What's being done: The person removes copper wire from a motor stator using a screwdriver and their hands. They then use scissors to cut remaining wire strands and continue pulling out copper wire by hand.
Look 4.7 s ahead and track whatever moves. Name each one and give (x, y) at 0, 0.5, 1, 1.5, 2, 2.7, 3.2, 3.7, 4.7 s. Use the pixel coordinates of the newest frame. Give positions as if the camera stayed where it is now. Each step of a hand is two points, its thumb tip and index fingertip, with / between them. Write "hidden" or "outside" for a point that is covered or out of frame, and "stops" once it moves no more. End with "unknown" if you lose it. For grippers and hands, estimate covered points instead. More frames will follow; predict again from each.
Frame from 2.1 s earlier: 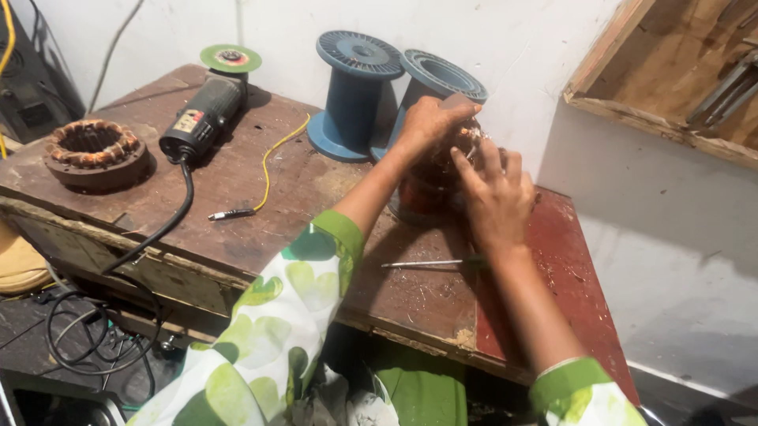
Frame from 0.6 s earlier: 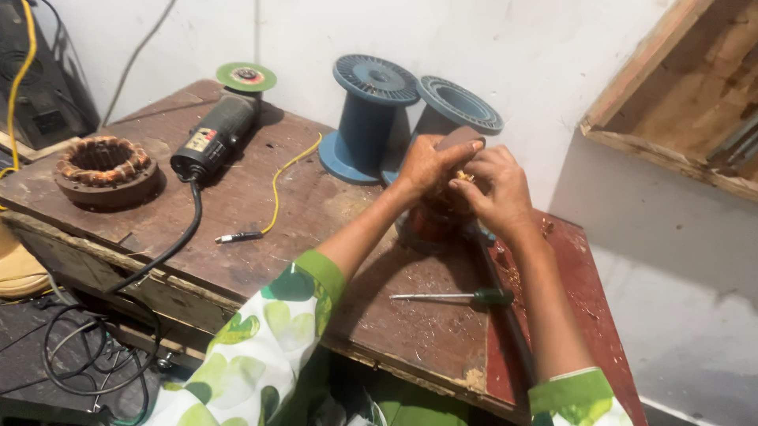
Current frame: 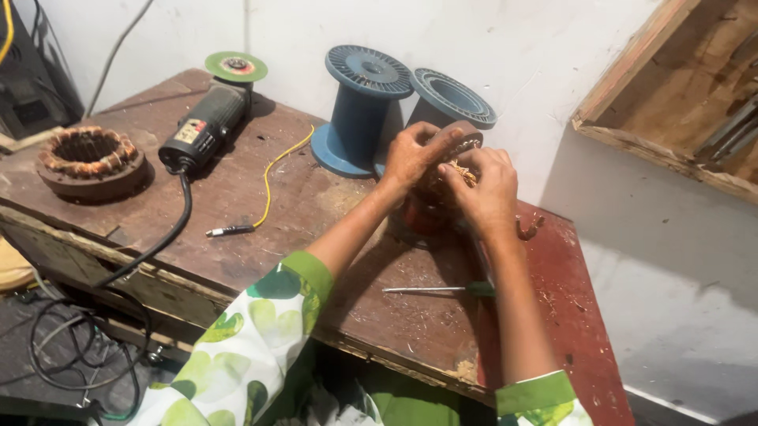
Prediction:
rusty motor stator with frayed copper windings: (450, 163) (446, 171) (433, 162) (434, 162) (429, 156) (436, 158) (438, 163) (430, 164) (425, 164)
left hand: (458, 136)/(446, 139) (446, 169)/(435, 139) (430, 153)/(425, 132) (432, 145)/(426, 129) (428, 137)/(421, 123) (458, 132)/(446, 117) (456, 131)/(449, 132) (429, 128)/(431, 117) (445, 105)/(432, 97)
right hand: (444, 166)/(460, 165) (450, 163)/(450, 172) (439, 144)/(446, 153) (441, 143)/(442, 158) (435, 134)/(436, 143) (443, 158)/(456, 153) (470, 143)/(470, 144) (488, 149)/(487, 146) (435, 129)/(443, 148)

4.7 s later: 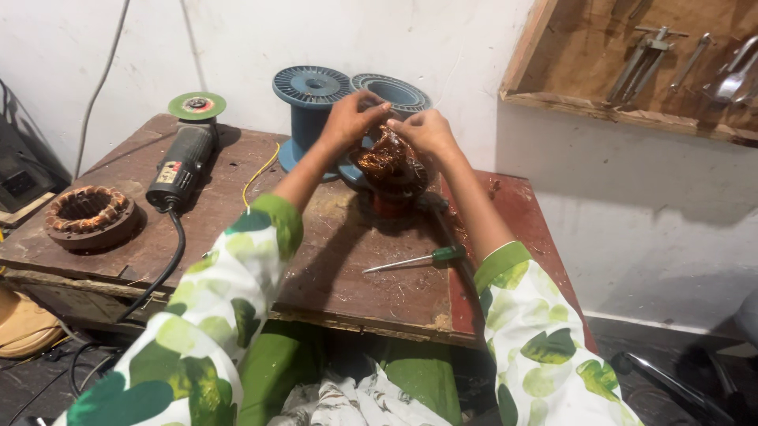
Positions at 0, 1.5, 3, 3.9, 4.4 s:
rusty motor stator with frayed copper windings: (388, 156) (403, 154) (400, 152) (406, 146) (400, 149)
left hand: (392, 101)/(382, 95) (399, 97)/(411, 112) (406, 115)/(398, 112) (398, 113)/(400, 106) (393, 121)/(383, 115)
right hand: (390, 123)/(402, 138) (435, 120)/(427, 139) (401, 141)/(412, 136) (415, 140)/(415, 134) (409, 153)/(409, 129)

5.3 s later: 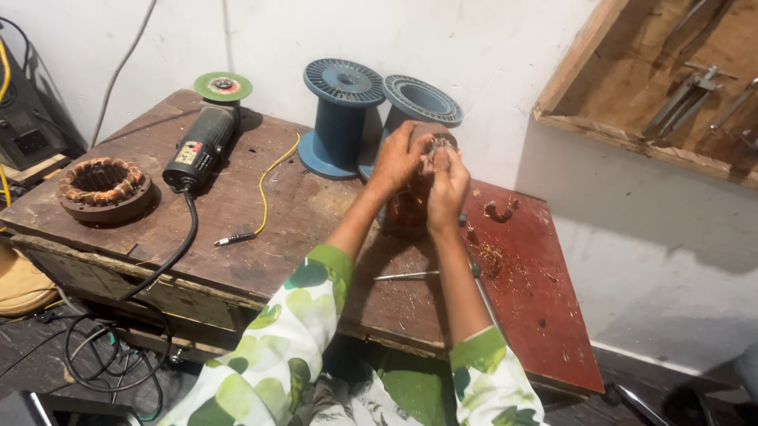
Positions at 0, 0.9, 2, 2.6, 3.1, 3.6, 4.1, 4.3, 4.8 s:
bundle of copper wire strands: (436, 151) (519, 185) hidden hidden hidden hidden hidden hidden hidden
bundle of copper wire strands: hidden hidden hidden hidden (472, 178) (573, 230) (493, 219) hidden hidden
left hand: (430, 131)/(423, 121) (407, 140)/(400, 129) (415, 136)/(411, 136) (411, 120)/(406, 130) (427, 129)/(413, 123) (425, 132)/(413, 128) (423, 137)/(409, 130) (432, 136)/(415, 126) (430, 139)/(416, 132)
right hand: (447, 144)/(428, 155) (593, 179)/(570, 200) (460, 160)/(463, 153) (445, 133)/(442, 146) (501, 167)/(483, 175) (599, 228)/(583, 225) (483, 223)/(489, 215) (492, 167)/(478, 144) (441, 166)/(455, 161)

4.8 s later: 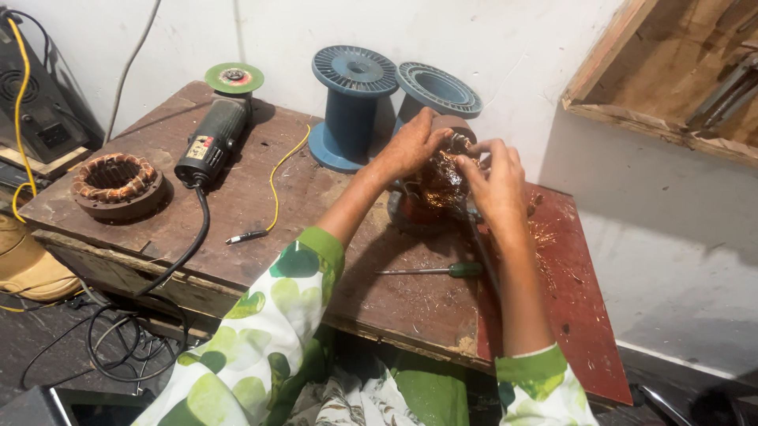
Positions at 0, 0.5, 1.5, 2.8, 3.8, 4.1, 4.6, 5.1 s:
bundle of copper wire strands: hidden hidden hidden (478, 174) (469, 170) (476, 181) (519, 248) (569, 267)
left hand: (449, 130)/(434, 123) (446, 135)/(435, 120) (454, 140)/(443, 121) (456, 136)/(447, 117) (454, 135)/(443, 123) (466, 141)/(457, 120) (437, 127)/(429, 111) (458, 135)/(450, 114)
right hand: (460, 159)/(474, 153) (461, 167)/(474, 145) (475, 171)/(471, 167) (416, 252)/(455, 208) (470, 172)/(477, 175) (474, 189)/(486, 196) (524, 255)/(515, 261) (579, 286)/(578, 289)

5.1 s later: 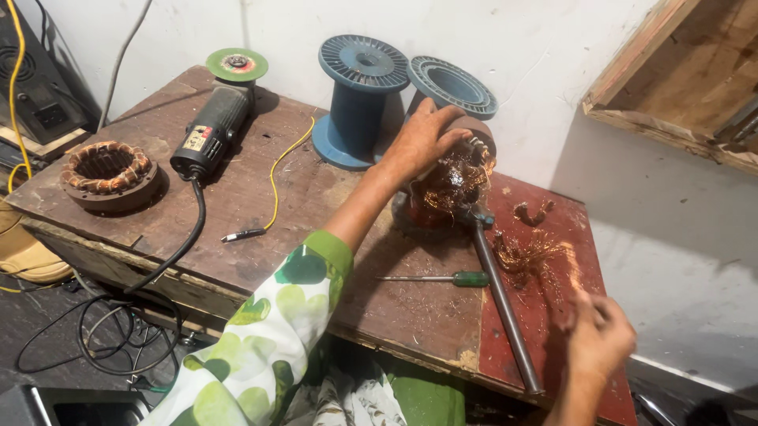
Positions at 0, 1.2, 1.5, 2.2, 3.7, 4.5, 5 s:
right hand: (584, 296)/(583, 299) (446, 193)/(458, 186) (452, 203)/(462, 209) (486, 167)/(508, 181) (461, 212)/(483, 173) (454, 245)/(441, 222) (443, 205)/(458, 187)

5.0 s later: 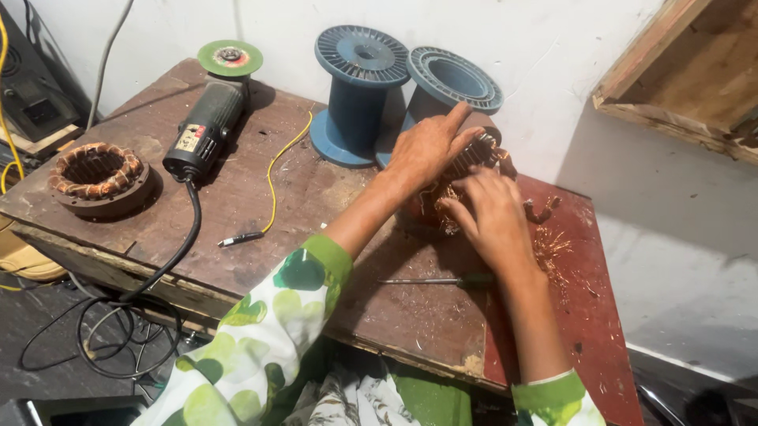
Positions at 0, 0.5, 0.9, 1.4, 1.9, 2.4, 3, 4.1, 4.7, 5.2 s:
left hand: (480, 130)/(462, 116) (469, 136)/(461, 115) (476, 129)/(461, 110) (480, 137)/(462, 122) (471, 129)/(456, 107) (471, 137)/(455, 114) (484, 131)/(474, 155) (499, 141)/(468, 132) (495, 137)/(474, 155) (493, 134)/(472, 153)
right hand: (445, 202)/(461, 184) (418, 262)/(448, 213) (455, 215)/(476, 182) (420, 214)/(438, 187) (440, 297)/(435, 268) (437, 224)/(445, 178) (465, 198)/(483, 170) (493, 175)/(492, 175) (500, 156)/(495, 161) (517, 156)/(511, 144)

